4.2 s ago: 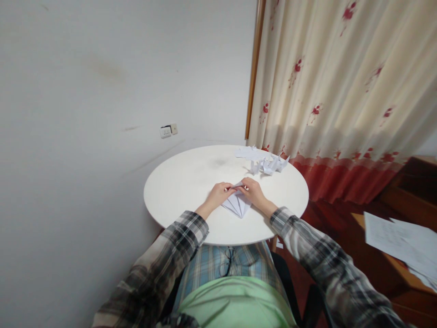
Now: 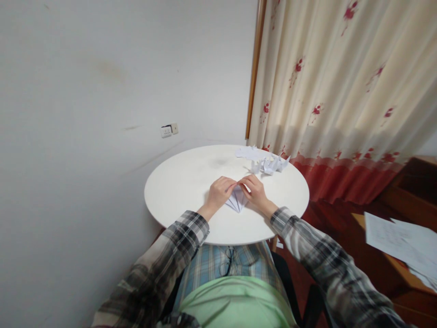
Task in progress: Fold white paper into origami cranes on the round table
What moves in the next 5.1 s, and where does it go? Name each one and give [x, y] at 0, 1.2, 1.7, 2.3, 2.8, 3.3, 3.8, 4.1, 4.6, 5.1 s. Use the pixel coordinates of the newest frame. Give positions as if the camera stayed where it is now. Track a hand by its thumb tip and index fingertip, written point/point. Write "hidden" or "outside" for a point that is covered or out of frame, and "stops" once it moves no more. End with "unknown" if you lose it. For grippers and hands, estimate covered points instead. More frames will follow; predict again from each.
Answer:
left hand: [235, 185]/[237, 186] [230, 187]/[231, 188] [228, 190]/[228, 191] [223, 189]/[225, 191] [225, 189]/[225, 191] [228, 190]/[231, 190] [232, 192]/[235, 190] [234, 193]/[240, 191] [229, 191]/[234, 188] [229, 191]/[235, 187]

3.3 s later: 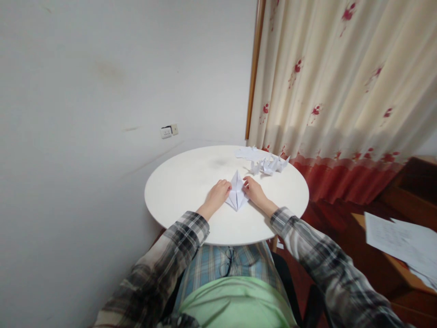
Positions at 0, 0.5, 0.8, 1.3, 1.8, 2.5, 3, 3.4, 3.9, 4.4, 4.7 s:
right hand: [245, 189]/[243, 181] [243, 189]/[242, 189] [243, 189]/[242, 189] [244, 190]/[238, 190] [243, 192]/[236, 189] [245, 192]/[238, 190] [246, 192]/[241, 192] [246, 192]/[241, 191] [243, 191]/[237, 189] stops

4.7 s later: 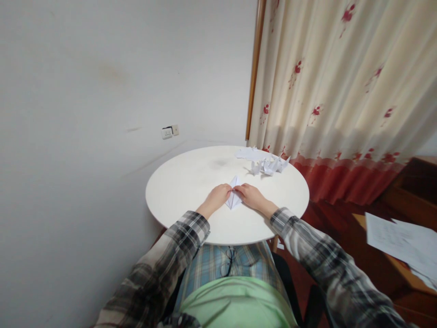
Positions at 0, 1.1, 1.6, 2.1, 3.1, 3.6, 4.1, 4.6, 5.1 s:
partly folded white origami paper: [234, 196] [234, 195] [234, 194] [234, 194] [235, 197] [238, 196] [238, 198] [241, 197] [243, 197]
left hand: [229, 192]/[232, 192] [230, 192]/[230, 193] [231, 191]/[225, 192] [230, 191]/[226, 190] [233, 194]/[238, 193] [233, 193]/[237, 193] [238, 191]/[239, 188] [242, 205]/[242, 190] [240, 214]/[242, 192]
right hand: [238, 193]/[235, 191] [239, 193]/[235, 191] [237, 192]/[235, 191] [238, 192]/[235, 191] [238, 189]/[236, 187] [240, 184]/[237, 181] stops

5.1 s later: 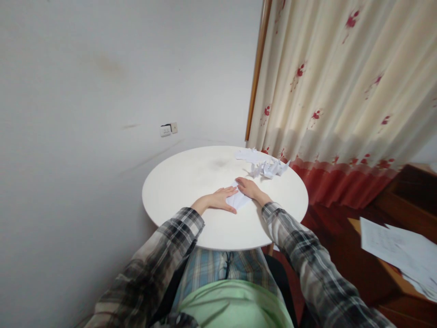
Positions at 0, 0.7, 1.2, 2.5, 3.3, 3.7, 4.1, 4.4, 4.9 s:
partly folded white origami paper: [238, 197] [238, 198] [236, 199] [237, 199] [237, 199] [235, 198] [232, 191] stops
left hand: [235, 214]/[238, 192] [238, 202]/[238, 190] [237, 201]/[238, 191] unknown
right hand: [239, 186]/[236, 180] [238, 185]/[235, 180] [238, 186]/[236, 181] [237, 187]/[235, 181] [237, 187]/[235, 181] [238, 187]/[237, 182] [245, 189]/[247, 189] [244, 189]/[241, 184] [236, 196]/[231, 190]

